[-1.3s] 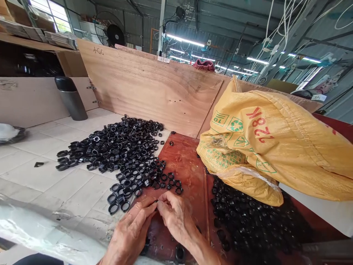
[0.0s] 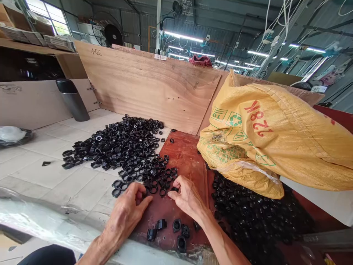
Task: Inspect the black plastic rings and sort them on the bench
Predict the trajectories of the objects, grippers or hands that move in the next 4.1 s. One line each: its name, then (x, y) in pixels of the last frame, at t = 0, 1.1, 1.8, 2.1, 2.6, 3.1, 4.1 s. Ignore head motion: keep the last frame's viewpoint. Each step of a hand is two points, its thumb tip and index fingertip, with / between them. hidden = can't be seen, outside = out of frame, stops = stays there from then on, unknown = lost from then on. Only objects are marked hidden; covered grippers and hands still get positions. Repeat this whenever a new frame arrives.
black plastic ring fitting: (143, 196) (155, 198) (156, 193) (156, 195) (157, 196) (155, 193) (155, 222)
left hand: (150, 195)/(146, 193) (153, 201)/(158, 195) (153, 197)/(155, 191) (154, 199)/(156, 192) (155, 200)/(158, 194) (153, 197)/(154, 192) (156, 197)/(161, 189)
right hand: (171, 193)/(173, 187) (163, 195)/(163, 195) (159, 197)/(159, 191) (160, 194)/(159, 185) (162, 190)/(166, 204) (159, 195)/(160, 197) (170, 192)/(158, 179)

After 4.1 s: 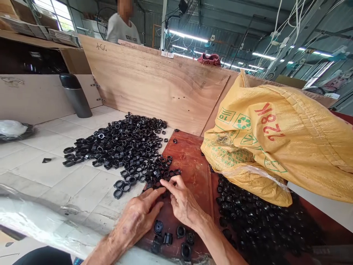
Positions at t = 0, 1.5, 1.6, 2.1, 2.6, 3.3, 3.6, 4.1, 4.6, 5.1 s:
black plastic ring fitting: hidden (155, 198) (155, 197) (159, 196) (161, 196) (160, 199) (161, 196) stops
right hand: (174, 195)/(162, 181) (176, 193)/(173, 191) (171, 200)/(167, 200) (163, 199)/(161, 192) (162, 199)/(164, 188) (161, 196)/(170, 206) (162, 199)/(164, 192) (160, 199)/(162, 197) (160, 198)/(168, 207) (165, 198)/(160, 193)

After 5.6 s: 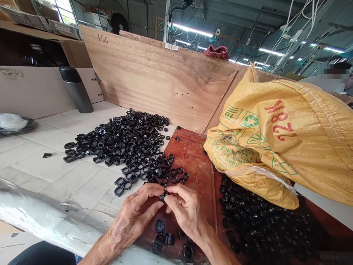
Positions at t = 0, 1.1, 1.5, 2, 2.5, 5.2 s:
left hand: (159, 201)/(164, 195) (161, 205)/(167, 197) (157, 198)/(161, 193) (159, 201)/(163, 195) (159, 199)/(163, 194) outside
right hand: (166, 198)/(163, 196) (171, 191)/(172, 206) (165, 202)/(169, 211) (166, 200)/(165, 198) (167, 197)/(167, 201) (140, 246)/(137, 238)

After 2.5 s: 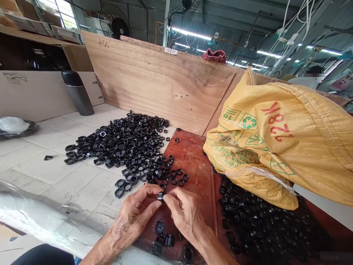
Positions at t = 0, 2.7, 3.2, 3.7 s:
pile of black plastic caps: (267, 223) (267, 223) (267, 223) (255, 218)
left hand: (159, 200)/(163, 195) outside unknown
right hand: (166, 198)/(166, 202) (140, 248)/(136, 240) (206, 256)/(210, 230) (231, 240)/(261, 211)

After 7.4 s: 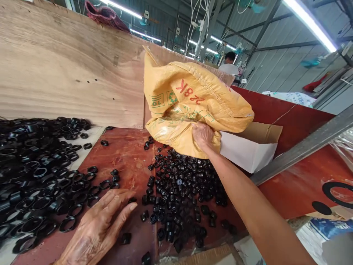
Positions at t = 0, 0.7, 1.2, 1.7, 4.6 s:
yellow woven sack: (193, 107) (185, 110) (201, 110) (207, 111) (198, 115)
left hand: (130, 207)/(137, 194) (125, 193)/(131, 180) (119, 191)/(121, 181) (118, 190)/(120, 182) (111, 186)/(114, 180)
right hand: (194, 125)/(196, 129) (161, 137)/(168, 125) (190, 127)/(194, 126) (198, 127)/(202, 126) (183, 121)/(187, 119)

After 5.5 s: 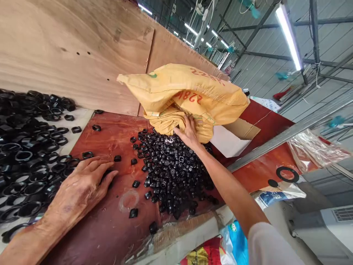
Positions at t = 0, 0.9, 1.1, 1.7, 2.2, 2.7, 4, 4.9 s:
yellow woven sack: (186, 99) (197, 110) stops
pile of black plastic caps: (174, 171) (187, 165) (187, 165) (179, 166) stops
pile of black plastic rings: (30, 151) (30, 151) (30, 151) outside outside outside stops
left hand: (117, 171)/(117, 164) (142, 202)/(144, 179) (132, 209)/(135, 183) unknown
right hand: (178, 128)/(186, 117) (149, 204)/(165, 171) (139, 196)/(152, 167) (26, 172)/(30, 158) (54, 228)/(54, 209) outside outside/(42, 253) outside/(34, 253)

